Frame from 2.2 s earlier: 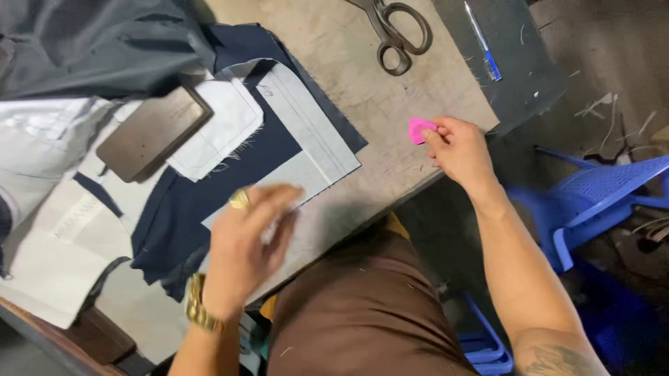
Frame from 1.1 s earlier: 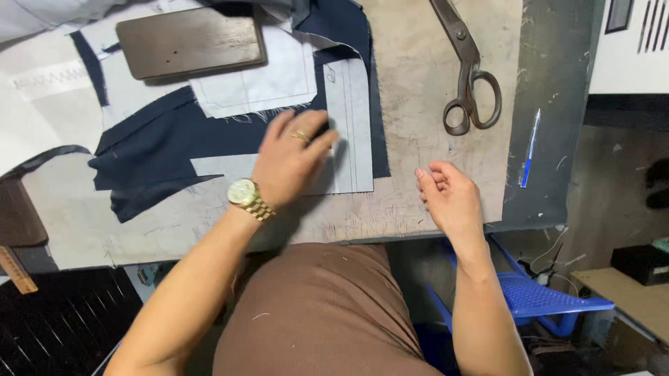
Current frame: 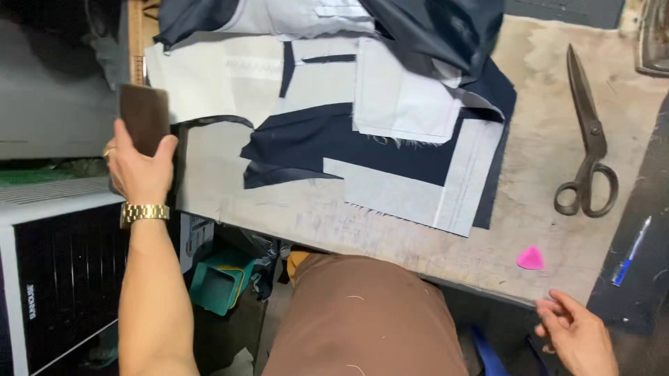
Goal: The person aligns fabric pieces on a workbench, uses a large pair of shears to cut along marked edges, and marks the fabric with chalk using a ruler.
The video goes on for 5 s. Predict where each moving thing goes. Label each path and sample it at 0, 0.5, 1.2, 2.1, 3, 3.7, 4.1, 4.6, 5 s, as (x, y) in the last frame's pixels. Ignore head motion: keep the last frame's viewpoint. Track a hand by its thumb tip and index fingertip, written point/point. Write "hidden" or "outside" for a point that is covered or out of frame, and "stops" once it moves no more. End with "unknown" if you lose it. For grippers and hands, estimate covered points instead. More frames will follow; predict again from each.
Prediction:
dark wooden block: (143, 125) (116, 150) hidden (129, 133) stops
navy jacket panel with lining: (340, 104) (329, 96) (336, 84) (332, 104) (305, 164) (300, 113) (357, 153) outside outside
left hand: (174, 140)/(121, 121) (137, 161)/(99, 144) (133, 68)/(121, 57) (291, 20)/outside (273, 107)/(270, 57) (202, 64)/(208, 54) unknown
right hand: (535, 304)/(545, 290) (450, 234)/(464, 218) (482, 42)/(509, 48) (405, 61)/(430, 35) (414, 168)/(404, 158) (391, 162)/(391, 167) outside outside outside

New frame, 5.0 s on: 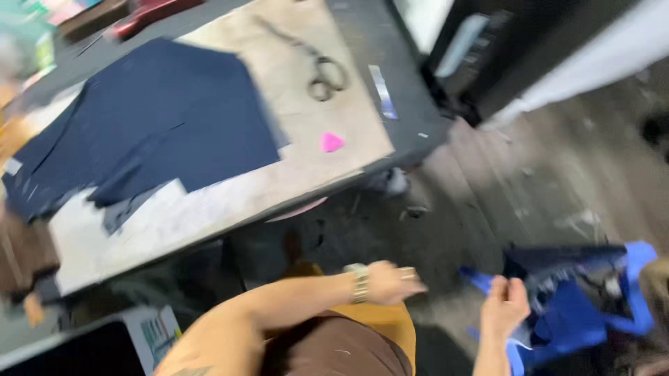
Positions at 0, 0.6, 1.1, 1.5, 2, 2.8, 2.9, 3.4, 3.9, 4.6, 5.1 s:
dark wooden block: (15, 259) (15, 259) (15, 259) (15, 259) (15, 259) outside outside outside (21, 241) stops
navy jacket panel with welt pocket: (152, 125) (137, 138) (150, 130) (127, 170) (139, 182) (153, 176) stops
clear plastic ruler: hidden hidden hidden hidden hidden hidden hidden hidden hidden (24, 220) (15, 190)
left hand: (410, 293)/(427, 287) (81, 144)/(77, 136) (59, 137)/(62, 143) (96, 258)/(114, 251) (100, 262)/(93, 259) outside outside outside (3, 236)/outside (12, 226)/(8, 232) outside
right hand: (507, 280)/(511, 281) (264, 95)/(271, 90) (240, 58)/(249, 45) (123, 110)/(115, 98) (171, 202)/(169, 190) (184, 147)/(187, 135) (192, 142)/(194, 132) (306, 159)/(312, 149) (319, 147)/(326, 142) (316, 158)/(325, 155) (328, 151)/(336, 151)

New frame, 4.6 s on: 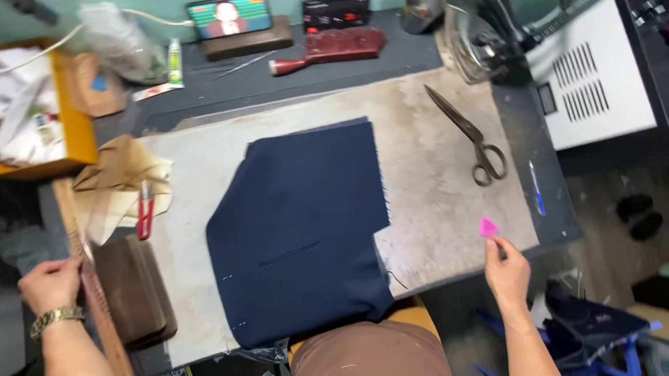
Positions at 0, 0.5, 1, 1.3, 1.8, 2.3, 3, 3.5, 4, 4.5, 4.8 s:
pink triangular tailor's chalk: (487, 227) (487, 227) (483, 227) (479, 236) (414, 237) (404, 202) (393, 241) stops
clear plastic ruler: (92, 245) (89, 208) (171, 303) (344, 258) (360, 172) (356, 170) (373, 166) stops
left hand: (81, 254)/(71, 259) (60, 242)/(54, 253) (112, 212)/(128, 210) (345, 264)/(343, 263) (365, 191)/(360, 168) (366, 197)/(360, 168) (382, 187)/(375, 156) stops
right hand: (489, 243)/(490, 238) (503, 239)/(502, 236) (476, 236)/(491, 222) (476, 236)/(476, 240) (411, 234)/(408, 229) (401, 200)/(398, 196) (390, 235)/(392, 237) (395, 235)/(390, 233) stops

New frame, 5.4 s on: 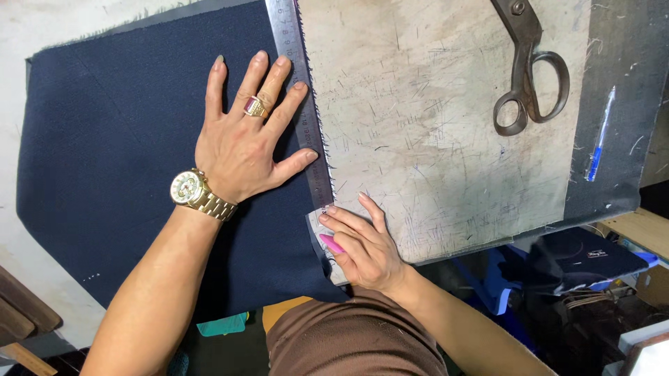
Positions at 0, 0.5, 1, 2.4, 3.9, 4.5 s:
pink triangular tailor's chalk: (331, 243) (330, 242) (330, 240) (345, 127) (319, 228) (317, 238)
clear plastic ruler: (304, 108) (303, 108) (303, 106) (300, 95) (302, 107) (301, 106)
left hand: (319, 151)/(305, 86) (319, 152)/(305, 86) (319, 151)/(304, 85) (313, 163)/(294, 64) (313, 161)/(294, 58) (323, 198)/(307, 124)
right hand: (332, 246)/(326, 232) (333, 245)/(326, 234) (333, 245)/(326, 232) (343, 138)/(342, 147) (332, 228)/(332, 224) (327, 238)/(325, 228)

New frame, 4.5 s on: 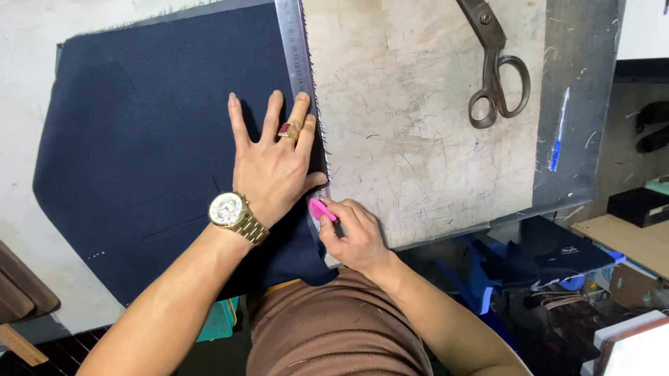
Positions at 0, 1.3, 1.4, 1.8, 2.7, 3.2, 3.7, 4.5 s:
pink triangular tailor's chalk: (320, 210) (325, 107) (329, 130) (381, 214) (409, 208) stops
clear plastic ruler: (306, 96) (307, 101) (307, 102) (304, 92) (397, 131) stops
large metal tailor's shears: (489, 33) (489, 33) (489, 33) (489, 33) (425, 208) (352, 267) (355, 261) (342, 248)
left hand: (324, 179)/(311, 111) (319, 181)/(310, 116) (319, 180)/(309, 117) (329, 187)/(316, 119) (286, 195)/(289, 188) (303, 192)/(295, 186) (305, 195)/(303, 194) (299, 195)/(307, 194)
right hand: (327, 215)/(326, 205) (326, 115)/(320, 106) (331, 141)/(327, 126) (380, 224)/(378, 206) (423, 249)/(419, 258) (358, 322)/(348, 305) (353, 315)/(347, 288) (331, 297)/(337, 276)

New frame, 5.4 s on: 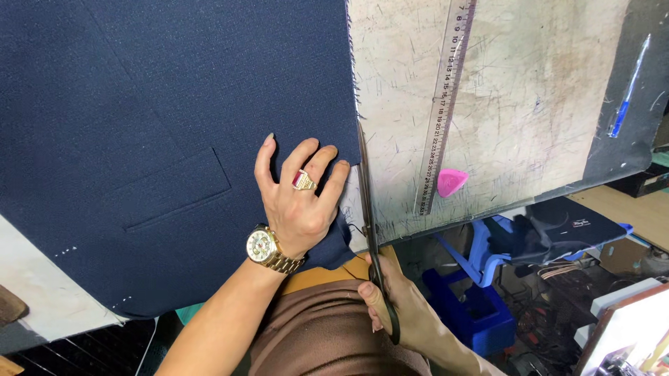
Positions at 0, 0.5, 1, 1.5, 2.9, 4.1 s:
large metal tailor's shears: (370, 230) (372, 231) (373, 229) (376, 221) (380, 202) (373, 167)
right hand: (361, 286)/(361, 263) (361, 284)/(360, 267) (359, 283)/(359, 268) (364, 275)/(359, 252) (363, 259)/(358, 245) (358, 235)/(356, 227)

